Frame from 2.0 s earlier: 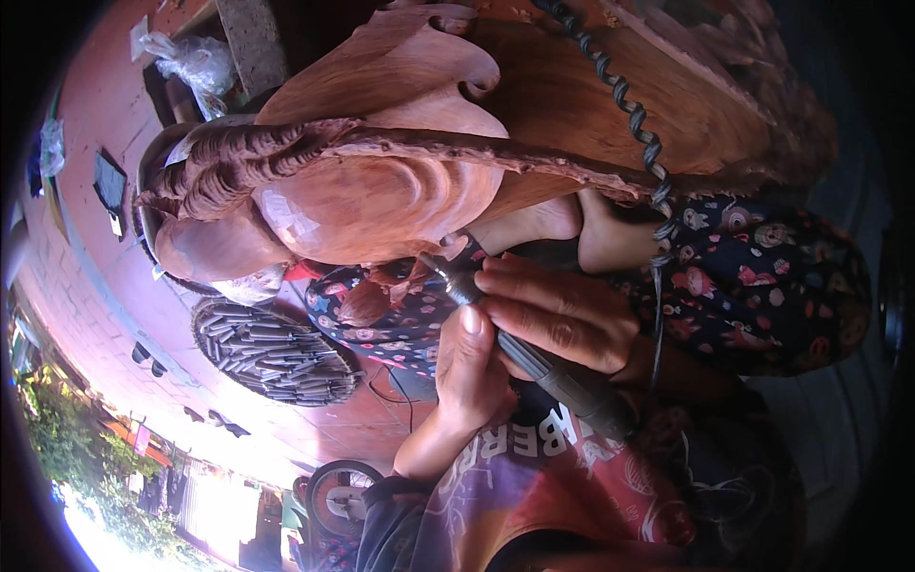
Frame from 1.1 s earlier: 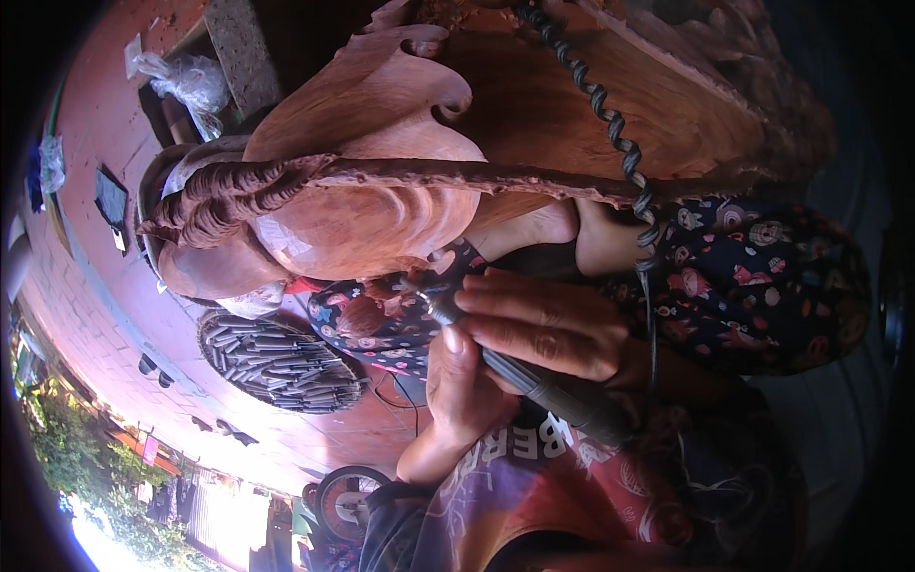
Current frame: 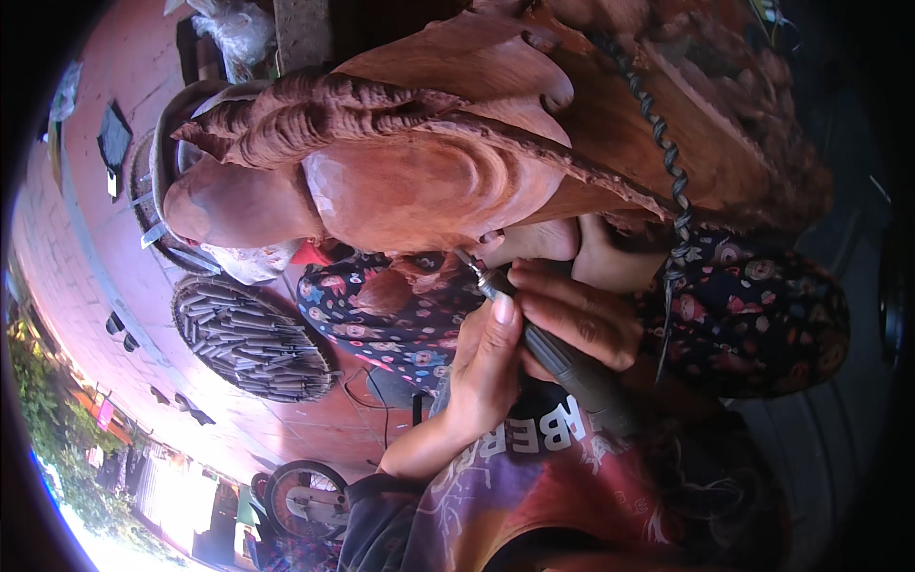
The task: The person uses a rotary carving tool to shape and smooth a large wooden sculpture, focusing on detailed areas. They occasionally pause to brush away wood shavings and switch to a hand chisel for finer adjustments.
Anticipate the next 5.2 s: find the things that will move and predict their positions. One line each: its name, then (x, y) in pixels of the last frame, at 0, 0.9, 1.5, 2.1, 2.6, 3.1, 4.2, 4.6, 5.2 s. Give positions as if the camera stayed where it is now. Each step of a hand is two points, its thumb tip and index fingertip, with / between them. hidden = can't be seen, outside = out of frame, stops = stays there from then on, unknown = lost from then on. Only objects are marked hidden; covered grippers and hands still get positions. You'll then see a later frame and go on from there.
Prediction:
dark green corded rotary carving tool: (558, 355) (317, 461) (55, 299) (460, 465) (508, 328) (492, 319) (504, 311) (509, 317) (519, 324)
left hand: (489, 315)/(536, 277) (186, 486)/(224, 462) (105, 485)/(45, 342) (330, 490)/(426, 432) (500, 319)/(507, 297) (444, 297)/(451, 260) (460, 285)/(465, 248) (464, 290)/(467, 252) (472, 290)/(482, 255)
right hand: (520, 333)/(512, 301) (682, 212)/(602, 168) unknown

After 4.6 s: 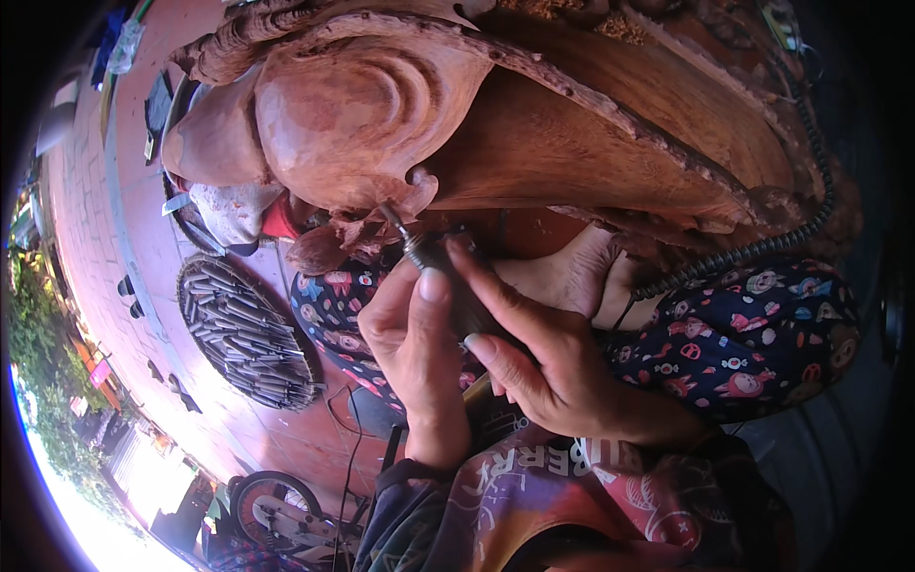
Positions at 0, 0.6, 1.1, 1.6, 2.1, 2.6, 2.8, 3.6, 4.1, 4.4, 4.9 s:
dark green corded rotary carving tool: (475, 317) (485, 326) (497, 330) (498, 333) (475, 334) (461, 328) (447, 332) (626, 397) (411, 69) outside hidden
left hand: (425, 277)/(440, 242) (428, 272)/(453, 242) (420, 271)/(459, 241) (410, 270)/(448, 241) (397, 277)/(440, 245) (403, 277)/(434, 242) (394, 284)/(432, 244) (481, 343)/(558, 249) (336, 167)/(385, 25) (334, 119)/(370, 27) (366, 105)/(393, 40)
right hand: (471, 346)/(453, 244) (484, 357)/(456, 268) (492, 346)/(458, 256) (503, 344)/(458, 254) (485, 356)/(443, 264) (455, 351)/(433, 258) (450, 356)/(428, 259) (690, 538)/(731, 440) (522, 116)/(362, 25) (489, 10)/outside (456, 18)/(370, 12)

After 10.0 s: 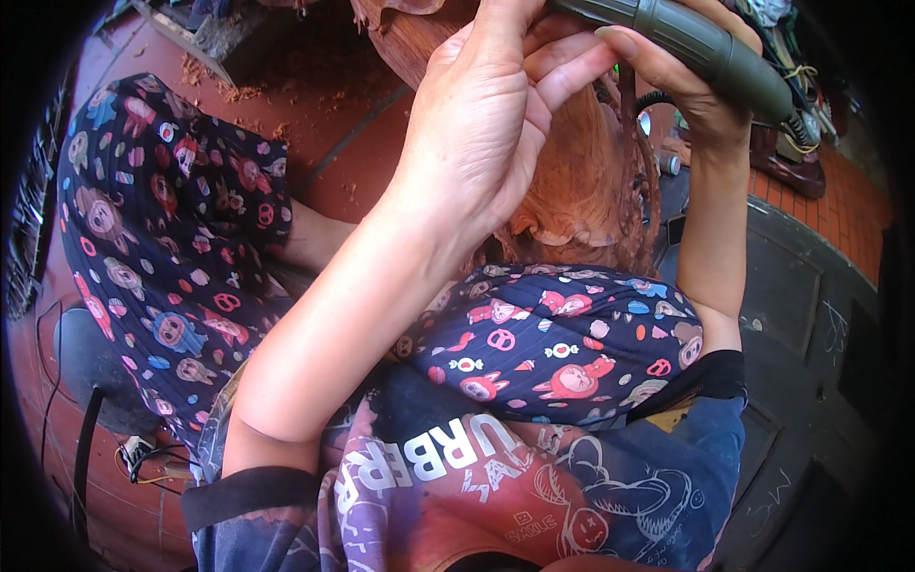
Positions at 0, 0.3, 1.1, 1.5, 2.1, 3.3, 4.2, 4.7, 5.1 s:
dark green corded rotary carving tool: (675, 31) (681, 33) (649, 150) (626, 138) (557, 195) (493, 198) (659, 152) (711, 109) (722, 88)
left hand: outside outside (544, 26)/(610, 46) (500, 2)/(579, 24) (457, 34)/(526, 30) (427, 31)/(522, 26) outside/(602, 27) outside/(637, 26) outside/(624, 18)
right hand: (594, 41)/outside (599, 42)/outside (591, 124)/(589, 49) (566, 108)/(559, 20) (539, 143)/(505, 63) (498, 160)/(463, 69) (602, 128)/(599, 25) (632, 98)/(637, 1) (646, 82)/(663, 0)

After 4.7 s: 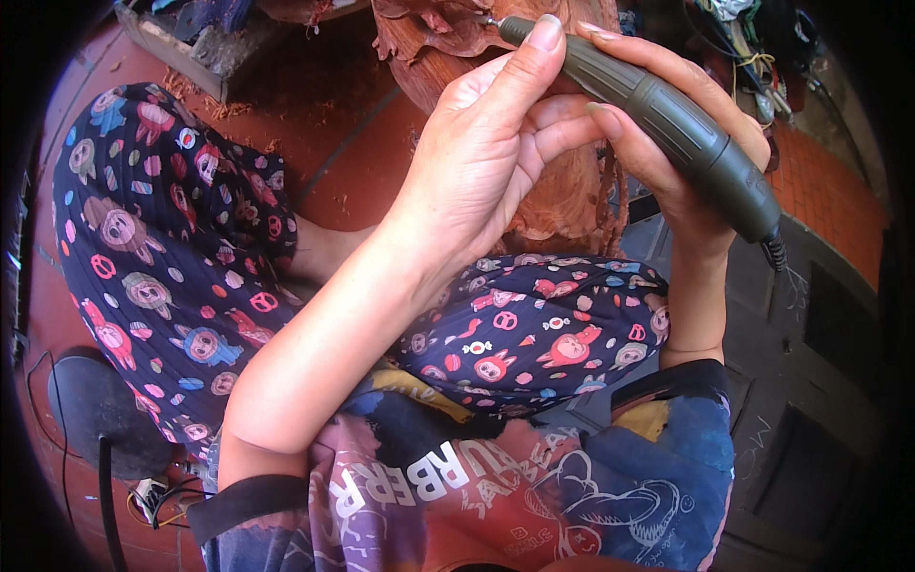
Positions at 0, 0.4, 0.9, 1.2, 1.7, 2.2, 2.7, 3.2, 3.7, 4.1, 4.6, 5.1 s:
dark green corded rotary carving tool: (661, 112) (667, 94) (666, 80) (664, 57) (665, 34) (660, 39) (680, 160) (661, 200) (614, 223) (580, 223) (648, 63) outside
left hand: (537, 23)/(604, 55) (541, 25)/(591, 48) (548, 22)/(593, 43) (546, 17)/(583, 44) (546, 5)/(591, 26) (541, 14)/(576, 34) (620, 134)/(640, 149) (574, 162)/(608, 163) (544, 165)/(569, 158) (503, 165)/(537, 142) (589, 48)/(604, 79) outside/(598, 10)
right hand: (603, 110)/(606, 38) (613, 98)/(622, 34) (608, 100)/(609, 23) (630, 79)/(610, 6) (640, 42)/outside (625, 44)/(602, 2) (680, 220)/(653, 122) (627, 238)/(640, 167) (599, 228)/(608, 197) (572, 232)/(573, 190) (646, 67)/(615, 38) outside

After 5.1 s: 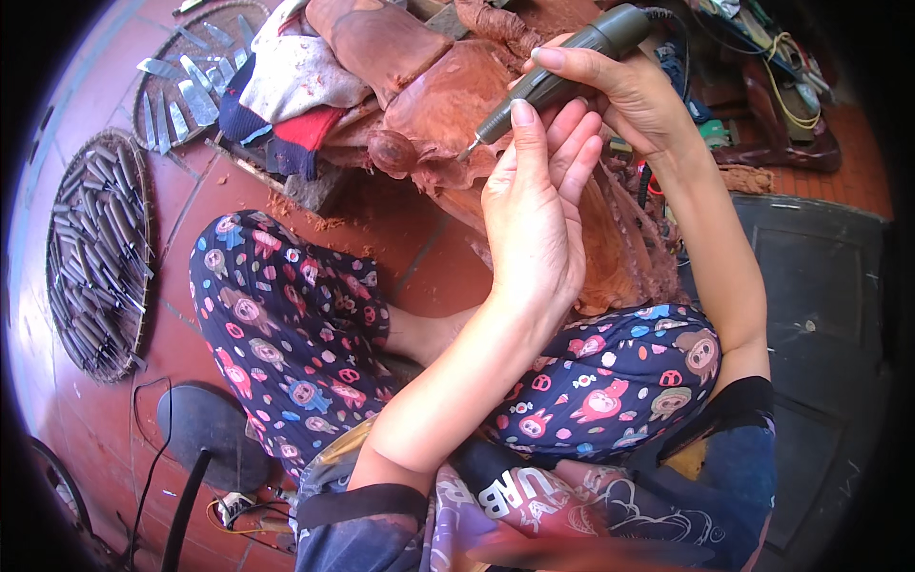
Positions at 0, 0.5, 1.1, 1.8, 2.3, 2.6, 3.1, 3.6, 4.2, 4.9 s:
dark green corded rotary carving tool: (562, 74) (570, 75) (694, 251) (602, 211) (589, 218) (586, 217) (572, 223) (581, 236) (570, 218) (603, 236)
left hand: (511, 106)/(557, 96) (518, 108)/(567, 102) (622, 163)/(672, 215) (568, 164)/(590, 134) (554, 174)/(587, 141) (540, 161)/(582, 129) (524, 149)/(584, 128) unknown
right hand: (553, 57)/(543, 53) (561, 62)/(550, 59) (639, 268)/(655, 179) (582, 180)/(564, 129) (579, 191)/(554, 134) (574, 181)/(552, 122) (570, 179)/(544, 116) (580, 199)/(564, 140) (575, 178)/(549, 111) (597, 220)/(580, 164)

